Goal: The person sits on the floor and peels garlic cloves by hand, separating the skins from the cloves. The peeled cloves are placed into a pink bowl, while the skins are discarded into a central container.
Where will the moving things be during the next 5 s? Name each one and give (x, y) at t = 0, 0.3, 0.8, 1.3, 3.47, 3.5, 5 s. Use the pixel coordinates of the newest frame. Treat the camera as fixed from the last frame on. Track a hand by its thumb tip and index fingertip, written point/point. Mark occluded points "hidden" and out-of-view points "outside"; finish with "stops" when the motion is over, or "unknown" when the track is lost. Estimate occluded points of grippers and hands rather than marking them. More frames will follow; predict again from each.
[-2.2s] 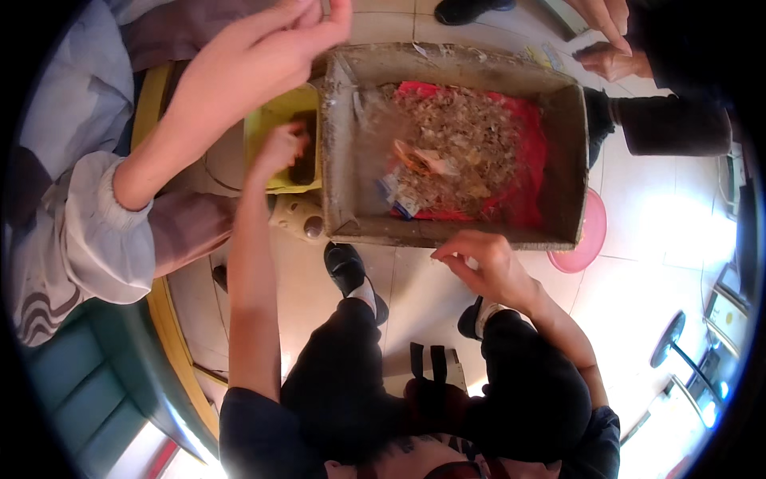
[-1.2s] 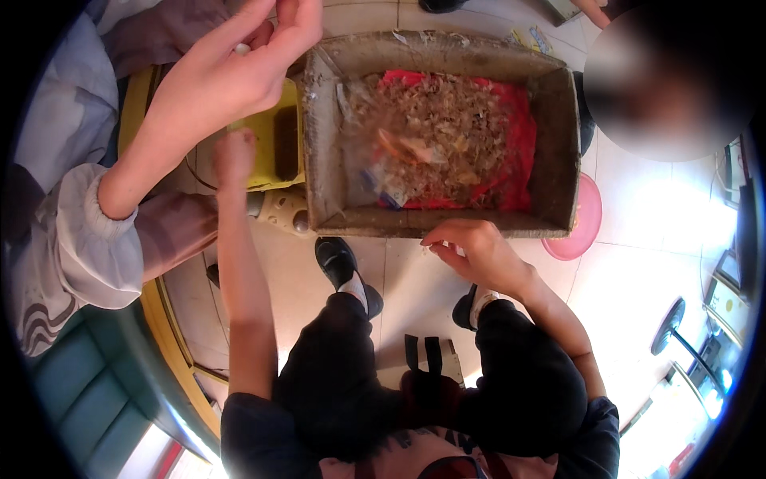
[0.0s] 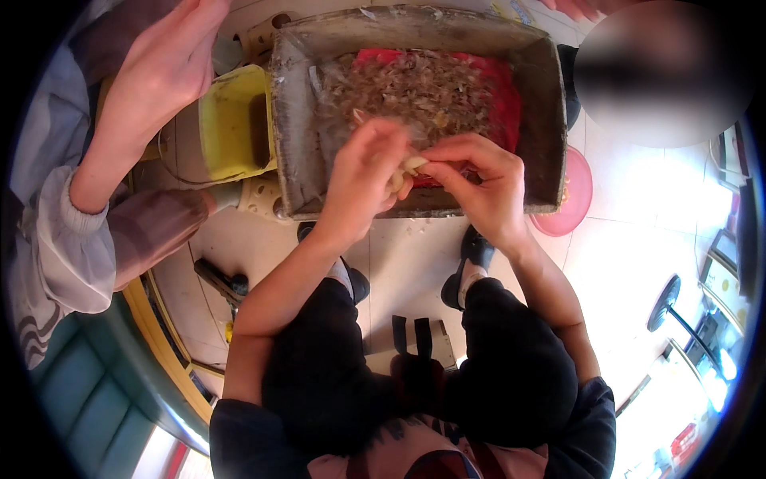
garlic clove: (415, 163) (437, 153) (430, 163) (417, 155) (426, 159) (425, 159) (406, 185)
left hand: (398, 134)/(411, 139) (432, 180)/(434, 144) (413, 168)/(420, 152) (413, 159)/(429, 145) (410, 165)/(424, 146) (409, 164)/(422, 145) (393, 189)/(399, 173)
right hand: (430, 164)/(430, 148) (451, 156)/(438, 160) (444, 170)/(444, 159) (450, 163)/(449, 148) (437, 167)/(439, 157) (438, 167)/(440, 157) (459, 180)/(451, 130)

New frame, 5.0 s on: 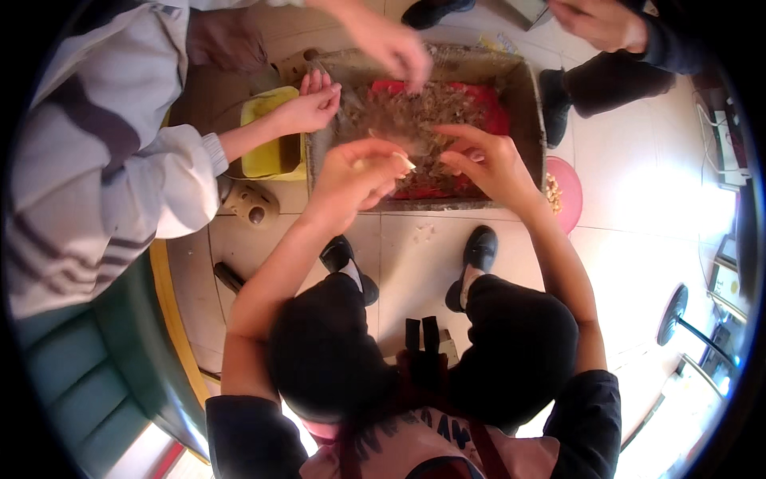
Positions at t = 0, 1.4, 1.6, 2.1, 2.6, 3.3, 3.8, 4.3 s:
garlic clove: (406, 162) (407, 165) (405, 163) (421, 172) (421, 172) (420, 167) (429, 165) (426, 162)
left hand: (397, 162)/(401, 156) (396, 163)/(402, 158) (388, 155)/(398, 156) (411, 167)/(420, 173) (411, 161)/(415, 169) (413, 160)/(417, 158) (424, 159)/(426, 159) (419, 153)/(420, 156)
right hand: (447, 166)/(439, 131) (419, 177)/(422, 161) (425, 175)/(424, 166) (431, 180)/(433, 177) (435, 189)/(441, 185) (437, 180)/(441, 172) (450, 162)/(460, 160) (439, 173)/(452, 171)

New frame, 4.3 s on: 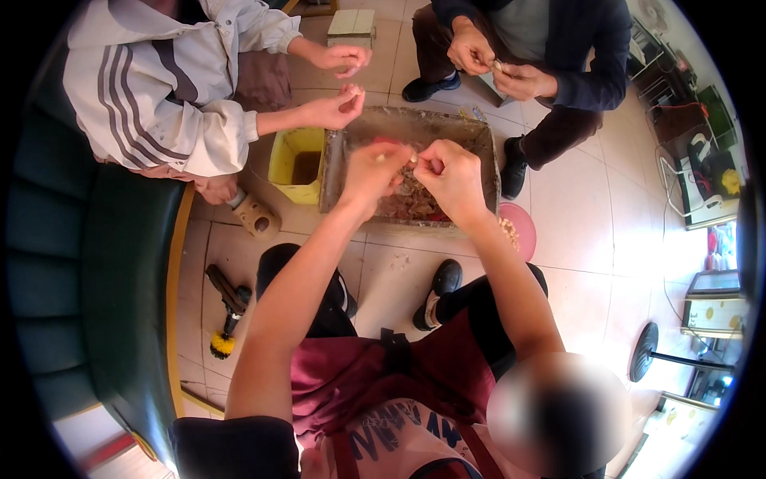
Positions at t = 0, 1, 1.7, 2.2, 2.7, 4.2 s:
handful of garlic cloves: (382, 157) (381, 159) (389, 172) (379, 158) (374, 149) (380, 176)
garlic clove: (413, 157) (418, 154) (406, 147) (416, 150) (435, 134) hidden
right hand: (422, 164)/(431, 161) (426, 157)/(430, 160) (424, 151)/(425, 138) (425, 148)/(425, 146) (448, 133)/(441, 133) (412, 163)/(421, 161)

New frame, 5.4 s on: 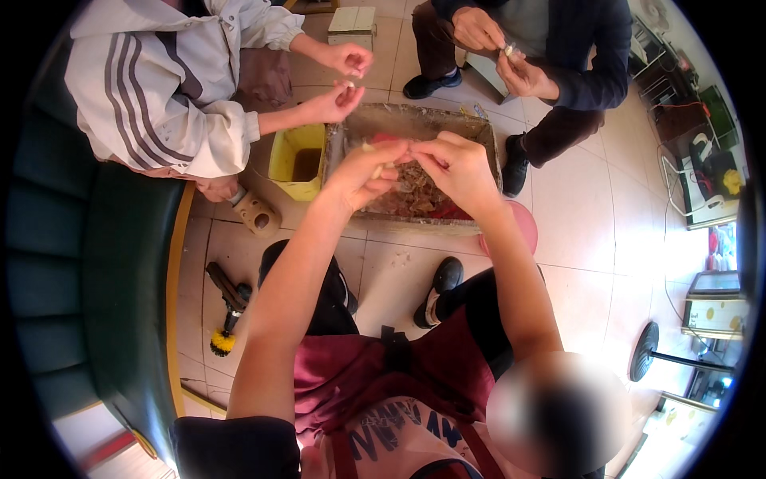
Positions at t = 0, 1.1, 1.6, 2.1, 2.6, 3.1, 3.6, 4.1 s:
handful of garlic cloves: (378, 170) (372, 152) (375, 148) (380, 173) (381, 174) hidden hidden hidden
right hand: (422, 155)/(417, 146) (420, 153)/(421, 153) (422, 149)/(426, 133) (427, 148)/(429, 146) (445, 136)/(448, 134) (434, 144)/(442, 143) (430, 142)/(433, 134) (437, 136)/(441, 129)

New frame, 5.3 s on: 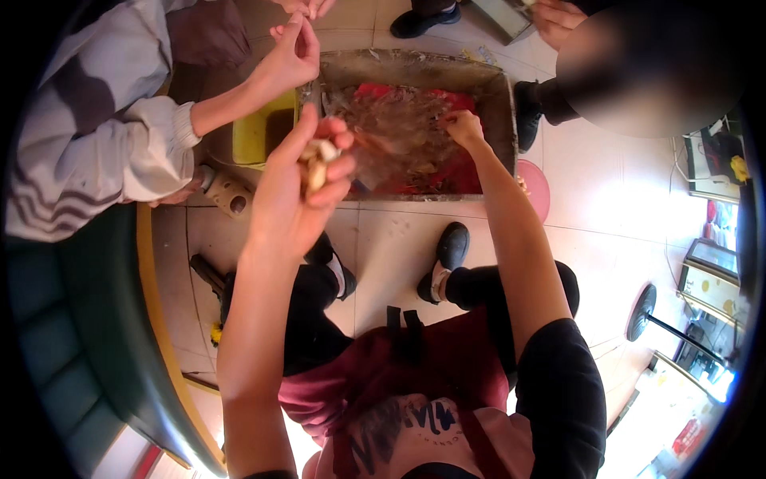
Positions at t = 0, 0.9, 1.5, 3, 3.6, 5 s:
handful of garlic cloves: (317, 164) (315, 173) (359, 148) hidden hidden hidden
left hand: (302, 108)/(335, 128) (309, 125)/(325, 146) (308, 90)/(388, 117) (439, 172)/(446, 162) (429, 164)/(434, 150) (432, 163)/(443, 156)
right hand: (441, 124)/(440, 119) (430, 137)/(435, 133) (431, 109)/(425, 105) (484, 156)/(491, 137) (450, 184)/(454, 177) (462, 160)/(467, 154)

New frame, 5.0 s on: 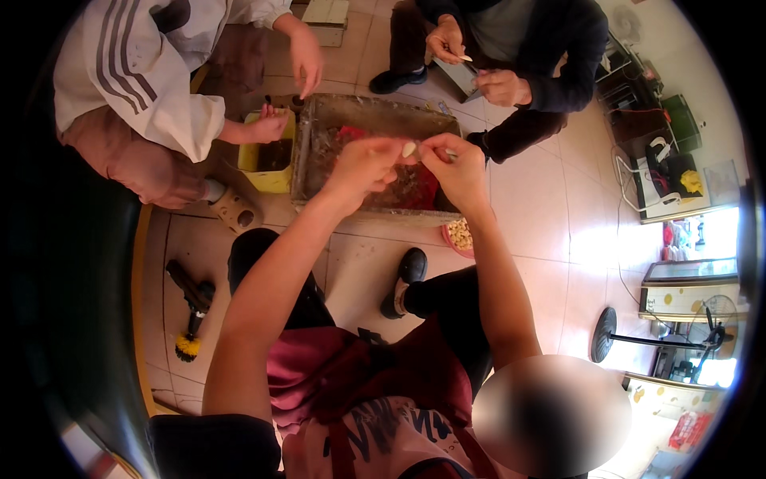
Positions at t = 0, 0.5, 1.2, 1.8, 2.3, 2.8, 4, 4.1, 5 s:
garlic clove: (408, 150) (388, 134) hidden hidden hidden hidden hidden hidden hidden
left hand: (405, 148)/(411, 151) (380, 132)/(392, 131) (363, 111)/(395, 133) (387, 126)/(395, 142) (396, 138)/(396, 146) (387, 129)/(395, 147) (390, 135)/(393, 132) stops
right hand: (423, 154)/(426, 152) (433, 133)/(442, 132) (412, 150)/(408, 149) (412, 143)/(407, 143) (409, 146)/(407, 149) (411, 151)/(416, 144) (422, 136)/(426, 130) (416, 138)/(417, 131) (417, 141)/(413, 141)

